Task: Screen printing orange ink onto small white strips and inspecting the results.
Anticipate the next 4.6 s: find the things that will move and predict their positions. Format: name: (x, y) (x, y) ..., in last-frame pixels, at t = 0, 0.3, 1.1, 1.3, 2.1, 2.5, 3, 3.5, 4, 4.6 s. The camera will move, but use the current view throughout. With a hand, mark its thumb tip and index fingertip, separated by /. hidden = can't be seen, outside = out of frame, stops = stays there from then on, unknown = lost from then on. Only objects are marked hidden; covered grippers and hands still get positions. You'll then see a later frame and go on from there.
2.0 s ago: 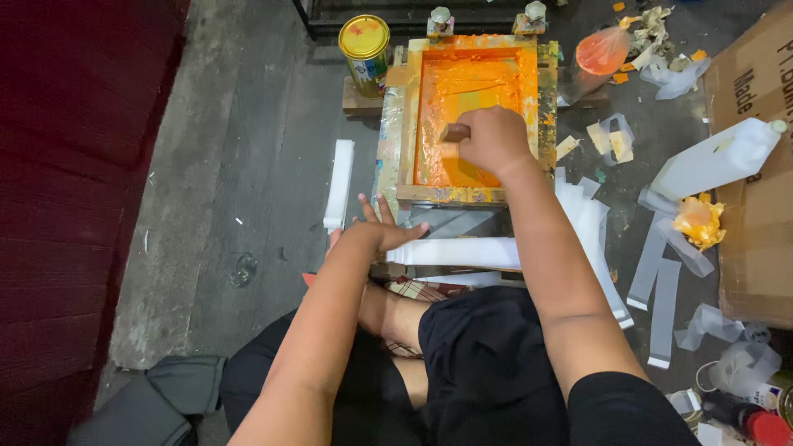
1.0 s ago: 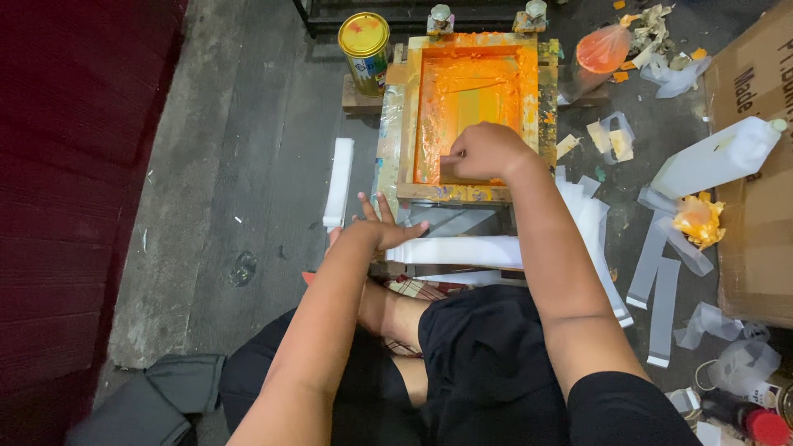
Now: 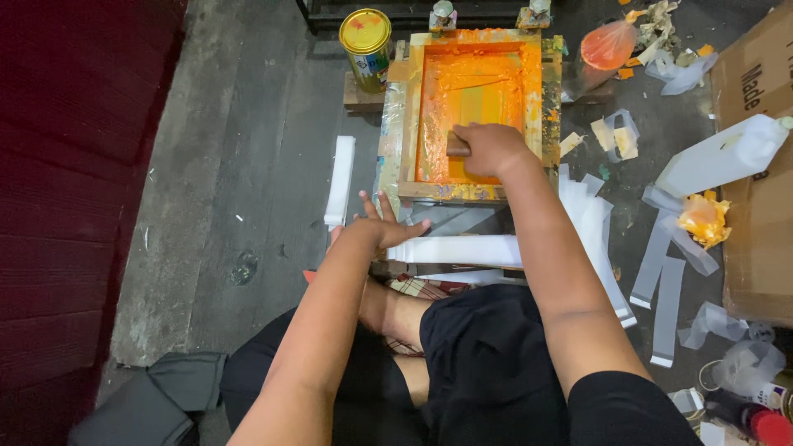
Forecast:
wooden squeegee: (473, 145) (468, 170) (473, 124) (471, 129) (475, 116) (474, 126) (467, 169) (475, 118) (469, 154) (471, 134)
right hand: (476, 161)/(455, 129) (473, 177)/(469, 182) (470, 137)/(463, 107) (470, 144)/(461, 115) (480, 125)/(471, 122) (473, 141)/(460, 112) (478, 169)/(478, 177) (477, 132)/(461, 111) (480, 162)/(458, 148) (479, 141)/(478, 148)

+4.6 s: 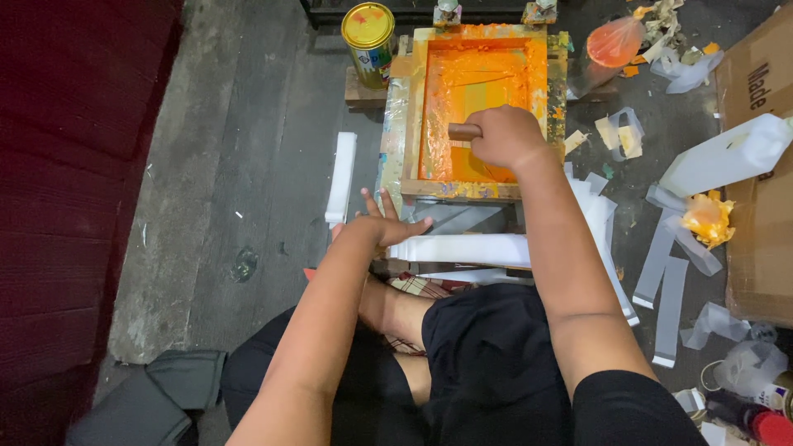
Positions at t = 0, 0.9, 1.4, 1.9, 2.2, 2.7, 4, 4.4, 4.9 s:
wooden squeegee: (475, 131) (542, 179) (534, 179) (531, 176) (547, 150) (563, 127) (544, 179) (567, 192) (567, 192)
orange-inked wooden screen frame: (477, 111) (477, 111) (474, 116) (476, 114) (479, 98) (484, 90) (478, 121) (485, 123) (485, 123)
translucent white strip: hidden hidden hidden hidden (465, 191) (463, 175) (459, 229) (470, 216) (481, 230)
left hand: (439, 224)/(384, 192) (437, 229)/(385, 194) (435, 229)/(385, 194) (425, 217)/(379, 191) (402, 205)/(385, 186) (461, 205)/(461, 175) (378, 240)/(379, 229) (396, 229)/(393, 216) (403, 237)/(391, 221)
right hand: (483, 139)/(482, 146) (538, 199)/(526, 163) (510, 207)/(520, 155) (504, 200)/(516, 152) (514, 176)/(541, 133) (521, 154)/(578, 104) (490, 202)/(502, 152) (426, 226)/(418, 196) (472, 210)/(474, 195)

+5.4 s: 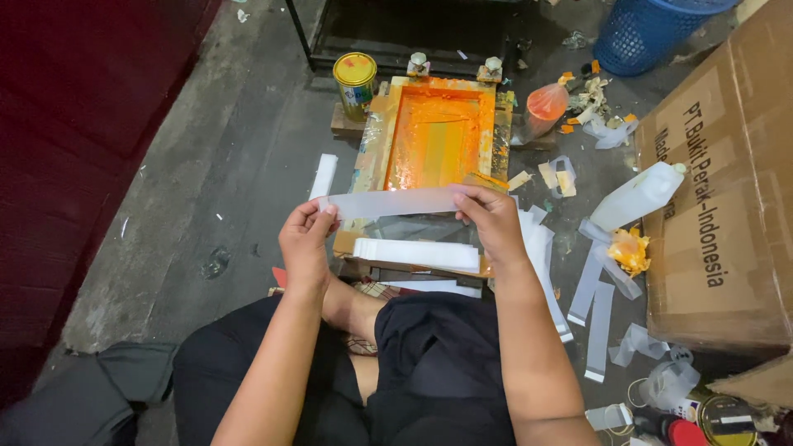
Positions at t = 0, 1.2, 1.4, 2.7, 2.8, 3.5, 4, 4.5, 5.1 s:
translucent white strip: (394, 202) (391, 217) (405, 211) (422, 199) (423, 199) (428, 199) (453, 221) (454, 225) (419, 216)
left hand: (333, 209)/(325, 201) (399, 213)/(394, 208) (377, 209)/(371, 208) (351, 223)/(353, 205) (348, 226)/(353, 203) (360, 217)/(353, 205) (390, 229)/(383, 215) (395, 225)/(392, 218) (334, 202)/(343, 212)
right hand: (454, 196)/(454, 190) (453, 206)/(455, 195) (467, 202)/(470, 192) (480, 195)/(487, 191) (479, 196)/(488, 192) (477, 199)/(468, 172) (417, 224)/(410, 198) (407, 223)/(398, 205) (429, 212)/(424, 193)

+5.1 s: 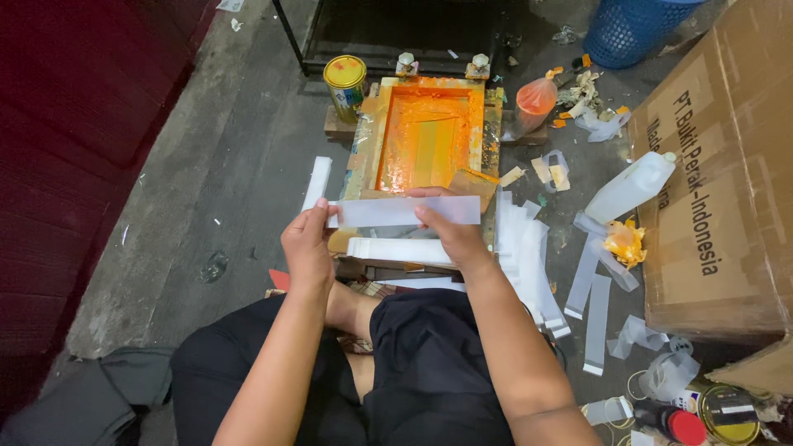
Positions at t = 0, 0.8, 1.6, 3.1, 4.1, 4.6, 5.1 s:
translucent white strip: (404, 212) (381, 203) (396, 206) (337, 207) (307, 201) (308, 195) (309, 195)
left hand: (323, 202)/(332, 211) (317, 204)/(299, 194) (424, 205)/(426, 182) (293, 233)/(286, 221) (292, 216)/(292, 211) (295, 219)/(295, 215) (297, 227)/(300, 219)
right hand: (415, 209)/(411, 190) (440, 195)/(441, 185) (436, 203)/(437, 189) (390, 192)/(393, 174) (317, 179)/(346, 170) (329, 176)/(349, 145) (326, 173)/(334, 147)

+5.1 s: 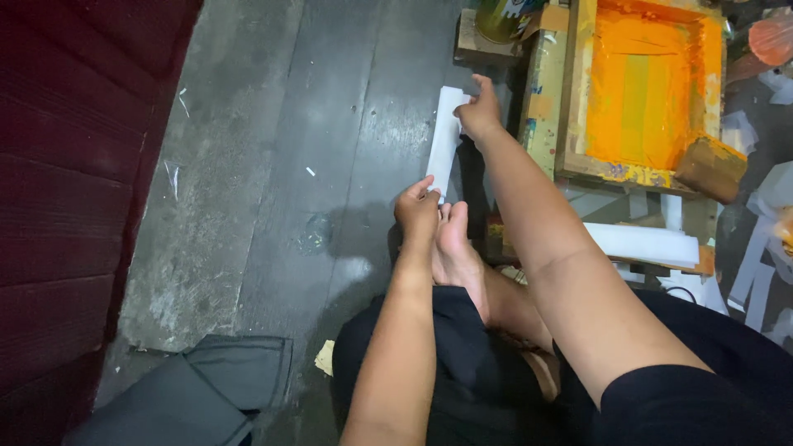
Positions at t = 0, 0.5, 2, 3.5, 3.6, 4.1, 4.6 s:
translucent white strip: (446, 145) (446, 141) (518, 148) stops
translucent white strip: hidden hidden (616, 238) (702, 221) (719, 214) (768, 188) (782, 187)
left hand: (435, 190)/(432, 177) (439, 186)/(432, 174) (571, 253)/(578, 224) (629, 239)/(619, 194) (644, 240)/(632, 191) (713, 204)/(689, 188) (676, 184)/(655, 167)
right hand: (458, 113)/(471, 76) (446, 121)/(457, 80) (657, 258)/(653, 230) (763, 239)/(767, 201) (773, 229)/(791, 187) outside outside

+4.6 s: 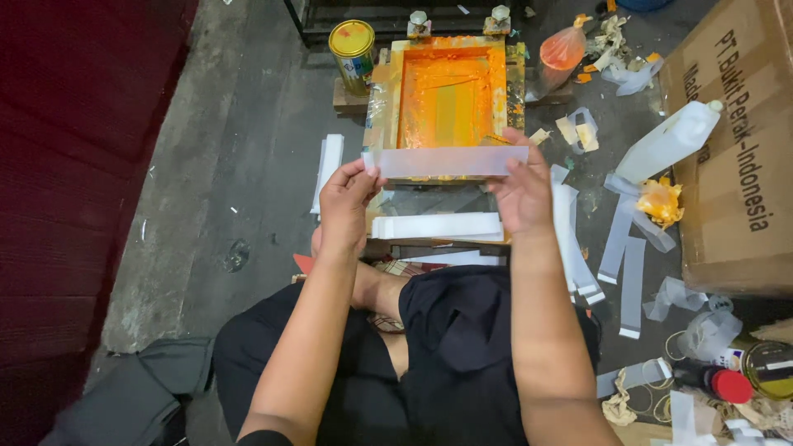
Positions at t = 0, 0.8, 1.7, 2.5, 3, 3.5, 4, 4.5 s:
translucent white strip: (446, 161) (468, 183) (427, 169) (435, 173) (431, 175) (424, 174) (414, 177) (438, 176)
left hand: (375, 171)/(369, 162) (401, 194)/(390, 181) (360, 183)/(358, 175) (376, 189)/(367, 174) (369, 186)/(348, 172) (362, 181)/(351, 166) (433, 176)/(430, 154) (476, 181)/(463, 158)
right hand: (505, 158)/(506, 133) (439, 179)/(438, 168) (491, 163)/(492, 154) (497, 169)/(500, 157) (493, 172)/(501, 150) (491, 172)/(499, 164) (483, 176)/(492, 167) (476, 180)/(483, 170)

